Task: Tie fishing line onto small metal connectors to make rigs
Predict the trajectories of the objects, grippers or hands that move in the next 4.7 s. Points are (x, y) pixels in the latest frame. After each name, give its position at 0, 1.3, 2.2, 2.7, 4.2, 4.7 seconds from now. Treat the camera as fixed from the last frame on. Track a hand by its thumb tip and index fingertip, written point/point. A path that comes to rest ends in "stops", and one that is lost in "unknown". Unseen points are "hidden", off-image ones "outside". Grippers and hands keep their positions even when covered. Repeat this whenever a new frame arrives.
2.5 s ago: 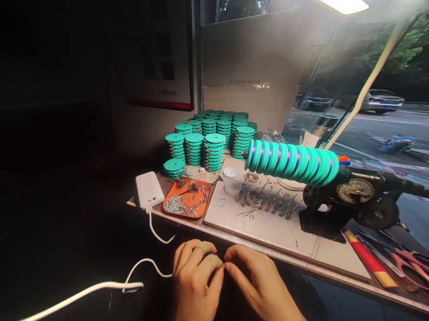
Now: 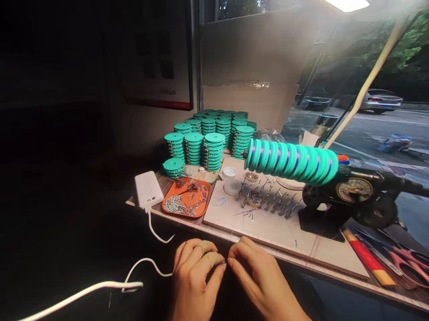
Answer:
left hand: (218, 260)/(226, 263) (219, 262)/(224, 262) (210, 246)/(210, 255) (209, 252)/(210, 259) unknown
right hand: (232, 257)/(231, 269) (233, 256)/(231, 268) (243, 236)/(238, 239) (256, 243)/(242, 244) (227, 229)/(227, 232) unknown

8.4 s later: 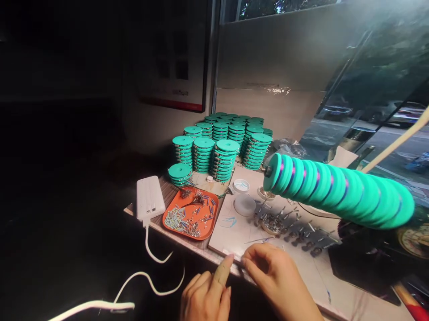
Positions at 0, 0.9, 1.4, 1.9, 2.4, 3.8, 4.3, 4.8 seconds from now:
fishing line rig with gray sinker: hidden hidden hidden (280, 241) (290, 247) hidden (272, 250) (271, 253)
left hand: (222, 286)/(231, 258) (213, 284)/(227, 253) (209, 290)/(227, 255) (209, 283)/(228, 252) (207, 279)/(230, 252) unknown
right hand: (246, 259)/(246, 272) (244, 259)/(245, 273) (267, 266)/(265, 278) (297, 283)/(297, 293) (300, 280)/(299, 297) unknown

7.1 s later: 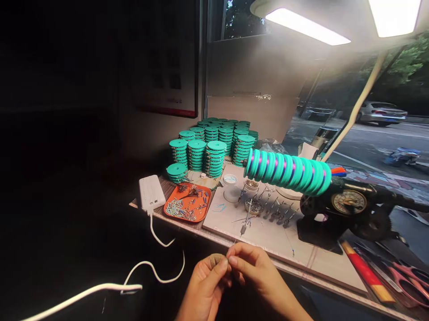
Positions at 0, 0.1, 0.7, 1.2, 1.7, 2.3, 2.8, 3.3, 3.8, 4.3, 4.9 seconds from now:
fishing line rig with gray sinker: (243, 229) (236, 225) (241, 227) (237, 225) (238, 227) (254, 230) (267, 233) (258, 228) (260, 229) (281, 233) (276, 233)
small blue sleeve tube: hidden hidden hidden hidden hidden (252, 273) (281, 285) (263, 268) hidden hidden hidden
thin pink thread: hidden hidden hidden hidden hidden (306, 266) (297, 266) (287, 267) (275, 267) (274, 257) hidden
left hand: (230, 259)/(232, 277) (229, 258)/(230, 277) (226, 254)/(231, 272) (231, 262)/(231, 276) (231, 265)/(229, 278) (255, 278)/(253, 282) (286, 294)/(281, 299) (270, 273)/(267, 282) (280, 273)/(278, 283) (271, 265)/(271, 267) (280, 275)/(279, 281)
right hand: (228, 257)/(228, 263) (230, 253)/(227, 263) (223, 253)/(225, 259) (229, 255)/(229, 262) (228, 256)/(227, 260) (304, 286)/(300, 287) unknown

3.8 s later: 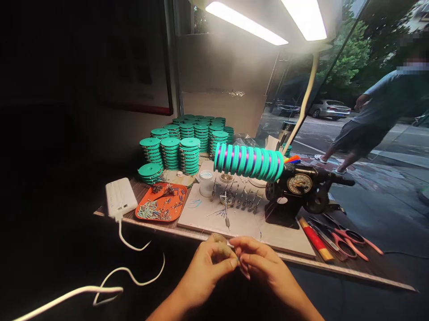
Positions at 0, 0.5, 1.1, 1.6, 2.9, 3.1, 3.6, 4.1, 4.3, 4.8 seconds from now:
fishing line rig with gray sinker: (227, 222) (244, 223) (240, 223) (234, 221) (234, 224) (240, 223) (233, 221) (238, 215) (237, 208) (241, 224)
thin pink thread: (240, 255) (238, 246) hidden hidden (250, 253) (261, 241) hidden hidden hidden (257, 248)
left hand: (243, 260)/(242, 269) (235, 253)/(236, 255) (242, 261)/(243, 267) (237, 256)/(234, 268) (249, 263)/(244, 270) (254, 267)/(249, 270) (241, 260)/(243, 272) (235, 251)/(237, 263) (230, 254)/(241, 259) (254, 266)/(250, 270)
right hand: (240, 256)/(232, 246) (242, 249)/(239, 242) (241, 257)/(237, 242) (230, 254)/(231, 262) (243, 266)/(239, 272) (250, 264)/(251, 273) (240, 252)/(240, 264) (233, 235)/(233, 246) (231, 226)/(230, 235) (261, 265)/(255, 268)

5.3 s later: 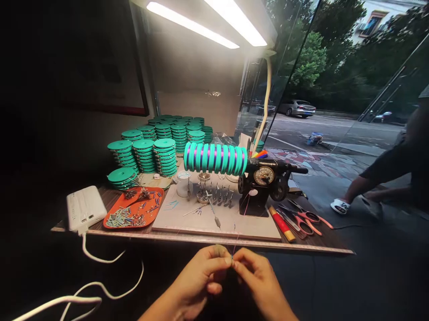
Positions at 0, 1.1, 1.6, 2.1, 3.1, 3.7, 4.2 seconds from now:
fishing line rig with gray sinker: (217, 221) (207, 213) (210, 221) (195, 217) hidden (206, 219) hidden
thin pink thread: (235, 246) hidden (231, 241) hidden hidden (219, 245) hidden
left hand: (235, 261)/(229, 265) (216, 254)/(218, 259) (226, 260)/(222, 263) (203, 260)/(215, 251) (201, 258)/(213, 253) (214, 256)/(212, 256) (200, 251)/(210, 253)
right hand: (233, 263)/(234, 278) (211, 233)/(210, 237) (227, 270)/(223, 274) (194, 233)/(197, 241) (189, 231)/(193, 240) (214, 272)/(213, 281) (186, 228)/(186, 235)

